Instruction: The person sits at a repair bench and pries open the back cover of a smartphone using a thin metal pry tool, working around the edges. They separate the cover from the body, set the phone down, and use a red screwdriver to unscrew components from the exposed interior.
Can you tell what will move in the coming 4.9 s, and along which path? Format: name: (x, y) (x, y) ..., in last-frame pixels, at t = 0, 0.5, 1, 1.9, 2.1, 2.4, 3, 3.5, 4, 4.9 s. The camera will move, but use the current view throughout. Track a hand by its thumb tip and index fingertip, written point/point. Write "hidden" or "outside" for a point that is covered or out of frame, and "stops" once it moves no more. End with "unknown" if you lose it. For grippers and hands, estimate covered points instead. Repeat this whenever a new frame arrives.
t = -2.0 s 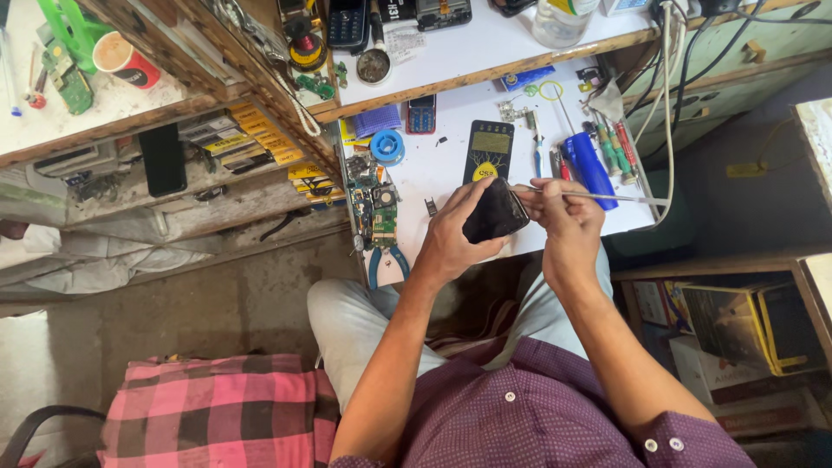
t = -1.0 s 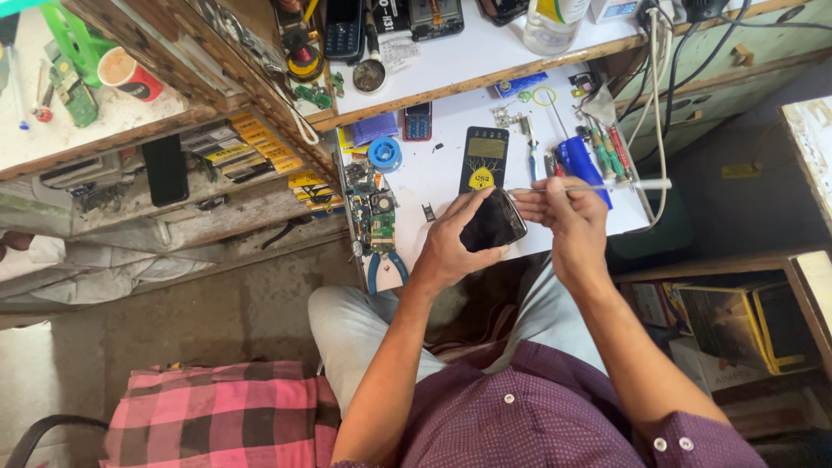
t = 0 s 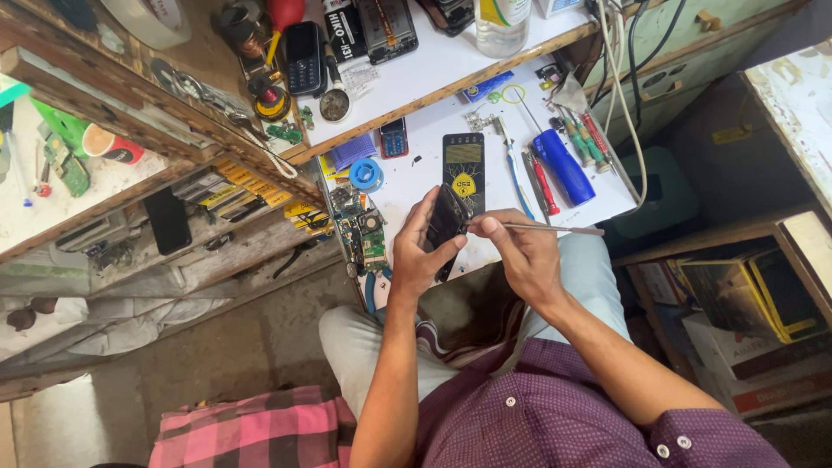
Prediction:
black smartphone: (445, 221) (443, 220) (445, 224) (455, 230) (455, 230) (456, 229) (461, 233) stops
thin metal pry tool: (536, 227) (549, 221) (557, 208) (552, 207) (554, 208) (554, 207) (551, 205) (547, 204) stops
left hand: (463, 238)/(437, 188) (451, 234)/(438, 193) (461, 241)/(431, 191) (470, 256)/(443, 196) (470, 255)/(444, 196) (471, 255)/(448, 195) (475, 261)/(456, 198) (471, 262)/(455, 201) stops
right hand: (488, 220)/(475, 222) (506, 211)/(493, 213) (519, 206)/(509, 212) (515, 204)/(500, 210) (518, 203)/(502, 210) (517, 206)/(502, 211) (508, 203)/(498, 205) (507, 201)/(496, 205) (510, 193)/(497, 200) (504, 201)/(492, 205)

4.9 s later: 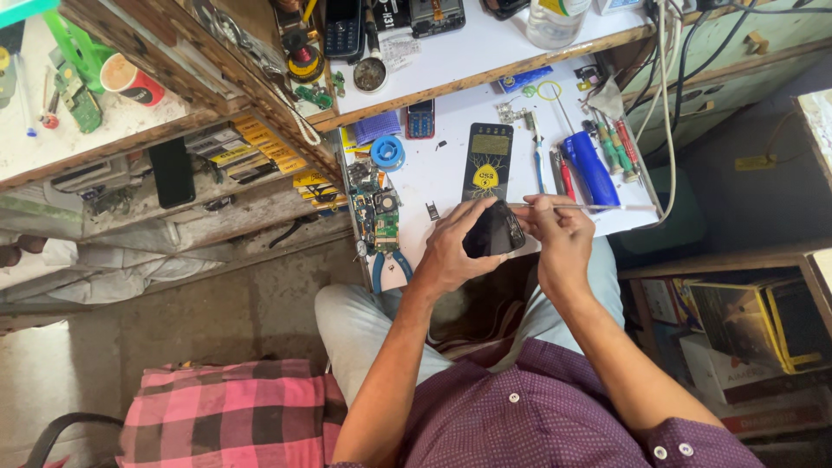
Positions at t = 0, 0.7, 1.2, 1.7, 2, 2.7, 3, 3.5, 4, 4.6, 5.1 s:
black smartphone: (493, 231) (493, 235) (493, 240) (483, 224) (474, 209) (461, 208) (459, 211) (455, 211) stops
thin metal pry tool: (581, 207) (587, 204) (589, 199) (584, 201) (585, 221) (569, 249) (569, 262) (564, 270) (567, 255) stops
left hand: (502, 258)/(491, 197) (495, 268)/(495, 189) (492, 272)/(501, 198) (476, 256)/(496, 186) (480, 236)/(494, 177) (471, 213)/(407, 177) (473, 201)/(418, 173) (473, 209)/(420, 169) (474, 226)/(414, 171) (476, 235)/(403, 178) (478, 236)/(406, 176)
right hand: (542, 199)/(528, 201) (556, 199)/(538, 206) (562, 195)/(543, 208) (551, 196)/(533, 207) (550, 209)/(531, 212) (529, 232)/(518, 230) (525, 242)/(517, 236) (523, 255)/(512, 246) (525, 249)/(514, 243) stops

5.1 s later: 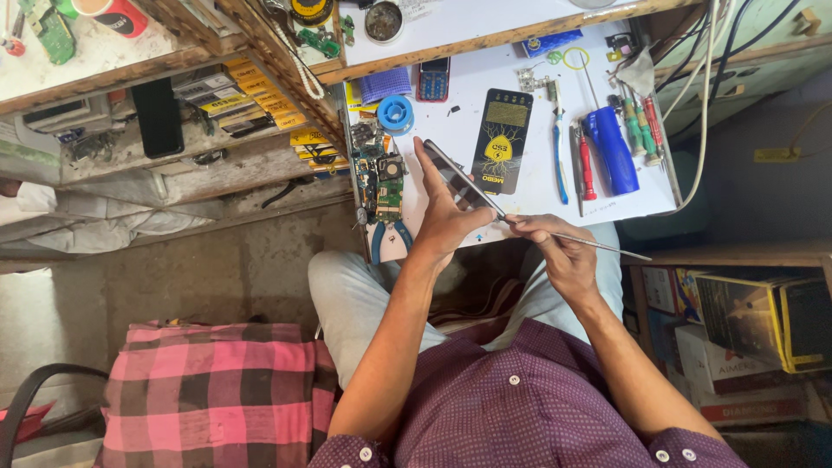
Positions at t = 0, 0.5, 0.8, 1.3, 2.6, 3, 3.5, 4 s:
thin metal pry tool: (577, 239) (576, 239) (573, 243) (534, 260) (573, 227) (564, 232) (557, 222) (547, 216)
left hand: (489, 214)/(416, 143) (490, 209)/(413, 144) (490, 205)/(407, 143) (485, 201)/(408, 147) (491, 188)/(421, 133) (483, 192)/(427, 132) (505, 211)/(429, 129) (506, 211)/(435, 137)
right hand: (532, 231)/(521, 227) (529, 233)/(519, 228) (529, 232)/(517, 228) (507, 237)/(506, 228) (524, 217)/(513, 213) (517, 214)/(511, 205) (512, 209)/(506, 200) (503, 203)/(499, 194)

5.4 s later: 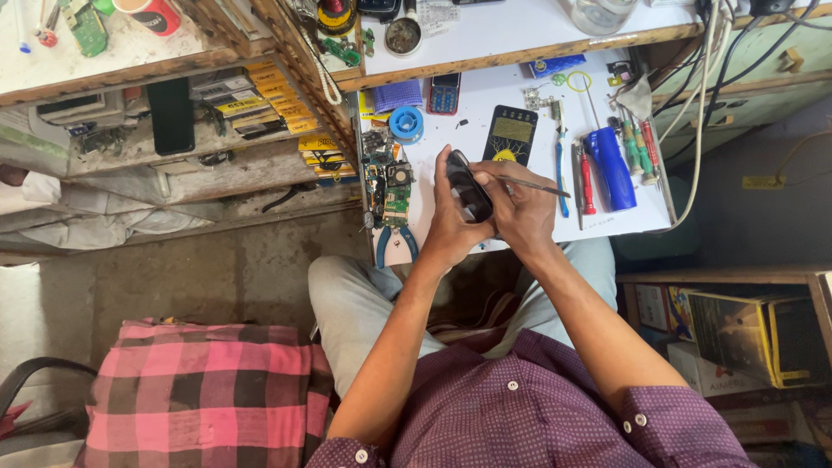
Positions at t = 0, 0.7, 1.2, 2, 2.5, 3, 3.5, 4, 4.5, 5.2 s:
thin metal pry tool: (520, 182) (516, 191) (512, 187) (495, 168) (550, 151) (521, 181) stops
left hand: (501, 223)/(449, 148) (484, 215)/(447, 152) (494, 217)/(451, 154) (483, 214)/(444, 152) (462, 204)/(424, 159) (449, 197)/(430, 158) (443, 190)/(438, 161) (449, 198)/(433, 154) (457, 200)/(425, 152) (483, 208)/(430, 155)
right hand: (480, 174)/(477, 165) (477, 180)/(474, 170) (473, 178)/(471, 167) (462, 168)/(460, 160) (538, 160)/(531, 146) (534, 190)/(528, 177) (510, 215)/(510, 196) (508, 234)/(507, 208) (516, 230)/(515, 205) (514, 227)/(511, 204)

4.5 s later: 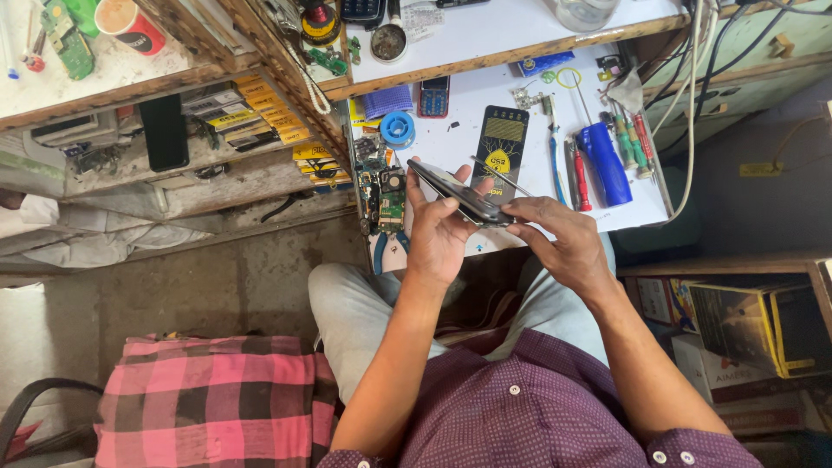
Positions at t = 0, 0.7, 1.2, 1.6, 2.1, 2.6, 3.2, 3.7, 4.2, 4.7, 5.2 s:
thin metal pry tool: (514, 185) (514, 185) (514, 185) (512, 183) (537, 160) (537, 202) (512, 211) (525, 187) (519, 192) (519, 186) (501, 217)
left hand: (450, 203)/(417, 157) (477, 210)/(422, 159) (467, 215)/(415, 165) (461, 211)/(407, 162) (467, 211)/(413, 161) (478, 213)/(420, 159) (487, 205)/(429, 158) (476, 210)/(434, 159) (467, 203)/(436, 167) (455, 196)/(433, 167) (464, 193)/(434, 168)
right hand: (511, 231)/(508, 206) (508, 228)/(505, 205) (549, 199)/(549, 188) (540, 199)/(523, 166) (539, 179)/(536, 156) (493, 199)/(504, 189) (477, 199)/(482, 192) (482, 186)/(489, 180) (480, 193)/(486, 187) (479, 191)/(487, 183) (469, 203)/(477, 199)

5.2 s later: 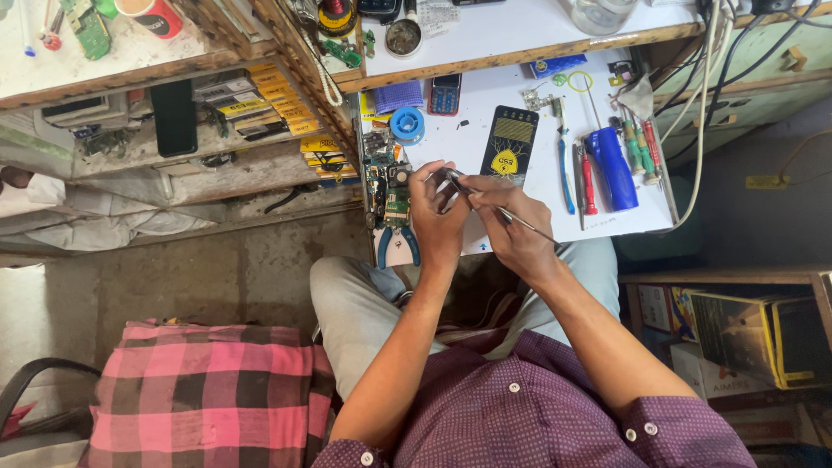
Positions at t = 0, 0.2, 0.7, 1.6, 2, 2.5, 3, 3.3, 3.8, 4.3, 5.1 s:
black smartphone: (464, 195) (468, 196) (472, 200) (473, 201) (471, 203) (463, 197) (468, 199) (468, 194) (486, 201) (493, 193) (490, 194)
thin metal pry tool: (507, 213) (515, 208) (524, 183) (529, 172) (513, 188) (507, 197) (488, 196) (497, 168) (502, 190) (515, 195) (516, 200)
left hand: (470, 191)/(441, 164) (470, 194)/(443, 167) (465, 194)/(440, 165) (456, 189)/(435, 165) (460, 194)/(433, 168) (460, 194)/(443, 161) (467, 197)/(451, 160) (489, 200)/(466, 167) (476, 196)/(454, 164) (487, 198)/(457, 163) (483, 203)/(453, 163)
right hand: (475, 201)/(483, 196) (479, 196)/(484, 193) (483, 184)/(493, 178) (490, 177)/(498, 167) (476, 191)/(476, 177) (475, 197)/(473, 185) (473, 197)/(471, 188) (472, 165)/(471, 163) (489, 194)/(494, 181) (509, 193)/(508, 175) (508, 192)/(510, 175)

